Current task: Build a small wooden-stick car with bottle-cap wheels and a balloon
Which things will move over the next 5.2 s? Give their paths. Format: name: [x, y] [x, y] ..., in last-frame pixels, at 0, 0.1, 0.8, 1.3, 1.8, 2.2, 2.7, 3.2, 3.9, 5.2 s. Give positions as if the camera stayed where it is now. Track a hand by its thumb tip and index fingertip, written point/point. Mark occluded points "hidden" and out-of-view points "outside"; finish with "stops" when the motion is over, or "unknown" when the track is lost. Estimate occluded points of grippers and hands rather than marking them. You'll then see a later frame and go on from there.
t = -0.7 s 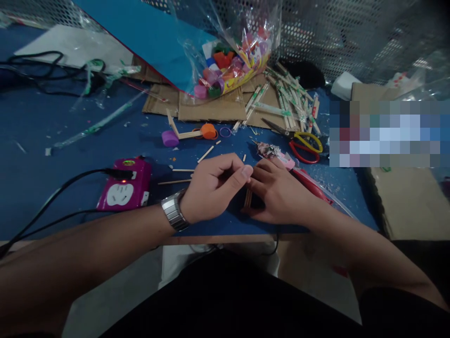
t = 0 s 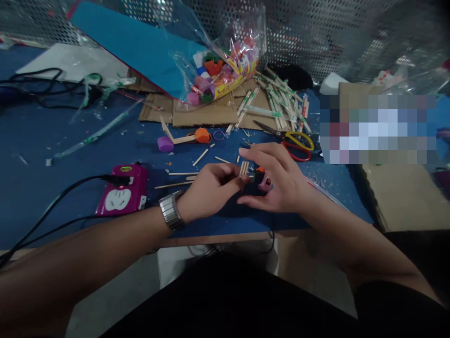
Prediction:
flat bundle of wooden sticks: [244, 171] [247, 170] [255, 174] [250, 163] [255, 178] [257, 178] [275, 248] [274, 238] [273, 241] [275, 244]
wooden stick frame with purple and orange bottle-cap wheels: [184, 139] [184, 139] [184, 139] [184, 139] [184, 139] [185, 140] [222, 183] [228, 187] stops
pink hot glue gun: [266, 178] [266, 178] [266, 178] [266, 178] [266, 178] [266, 178] [266, 178] [266, 178] [270, 167] [353, 151]
left hand: [252, 178]/[243, 189] [253, 178]/[245, 188] [255, 183]/[248, 193] [246, 176]/[244, 191] [250, 193]/[240, 208] [250, 193]/[240, 208] [265, 253]/[249, 250] [264, 246]/[249, 246] [263, 247]/[249, 244] [262, 252]/[250, 248]
right hand: [239, 197]/[238, 151] [245, 184]/[242, 156] [252, 172]/[245, 178] [262, 159]/[249, 155] [204, 144]/[197, 130] [203, 144]/[199, 137] [242, 186]/[237, 175] [244, 191]/[239, 179] [259, 177]/[276, 155] [366, 189]/[321, 170]

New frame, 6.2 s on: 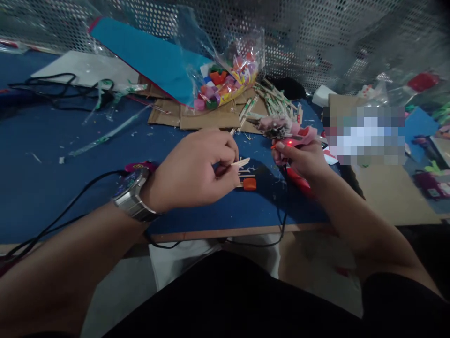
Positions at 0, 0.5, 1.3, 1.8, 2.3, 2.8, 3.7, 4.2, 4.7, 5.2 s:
flat bundle of wooden sticks: [239, 164] [252, 165] [251, 168] [254, 165] [255, 165] [243, 179] [245, 178] stops
pink hot glue gun: [292, 136] [291, 140] [290, 148] [301, 159] [299, 158] [296, 144] [282, 154] stops
left hand: [239, 166]/[221, 178] [245, 162]/[234, 177] [245, 164]/[233, 177] [254, 172]/[247, 163] [251, 172]/[251, 158] [244, 180]/[244, 180] [243, 175]/[248, 178] [246, 175]/[250, 178] [247, 179]/[258, 177] [248, 177]/[257, 177]
right hand: [274, 141]/[278, 146] [284, 142]/[268, 152] [264, 159]/[261, 164] [266, 161]/[262, 162] [267, 162]/[261, 165] [272, 147]/[269, 152] [261, 158]/[257, 161] [261, 159]/[255, 161] [260, 158]/[257, 161] [257, 162]/[256, 161]

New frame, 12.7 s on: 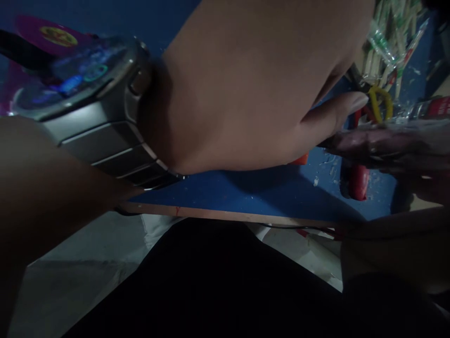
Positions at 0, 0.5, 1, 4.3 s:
wooden stick frame with purple and orange bottle-cap wheels: [295, 161] [295, 161] [295, 161] [276, 142]
pink hot glue gun: hidden hidden outside [336, 120]

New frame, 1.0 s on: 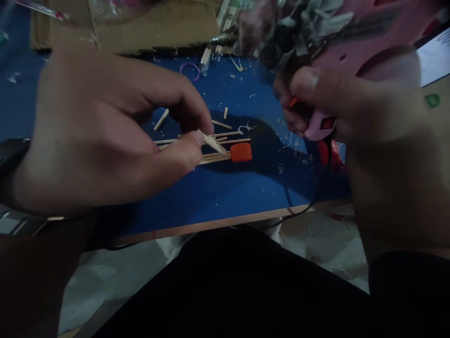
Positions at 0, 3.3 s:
wooden stick frame with purple and orange bottle-cap wheels: [208, 158] [214, 144]
pink hot glue gun: [337, 47] [261, 104]
right hand: [285, 81]/[309, 95] [238, 149]/[243, 139]

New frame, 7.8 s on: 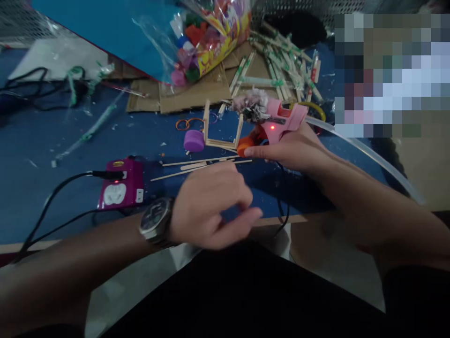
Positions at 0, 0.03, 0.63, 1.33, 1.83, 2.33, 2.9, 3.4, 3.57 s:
flat bundle of wooden sticks: [239, 130] [241, 127] [251, 127] hidden hidden hidden hidden hidden hidden
wooden stick frame with purple and orange bottle-cap wheels: [220, 144] [221, 142] [216, 135] [237, 137] [234, 146] [239, 144] [236, 138] [233, 140] [233, 141]
pink hot glue gun: [273, 117] [275, 115] [285, 115] [291, 102] [295, 109] [299, 112] [288, 113] [285, 116] [283, 117]
left hand: [262, 205]/[236, 204] [260, 196]/[239, 197] [245, 153]/[236, 136] [243, 154]/[239, 143] [242, 155]/[243, 148] [241, 156]/[238, 148] [235, 156]/[248, 141] [237, 160]/[247, 144] [238, 162]/[246, 143]
right hand: [239, 153]/[246, 143] [239, 151]/[247, 141] [241, 154]/[240, 143] [260, 130]/[267, 126] [248, 144]/[263, 140] [248, 147]/[261, 151] [244, 139]/[259, 146] [244, 139]/[251, 149] [243, 141]/[252, 151]

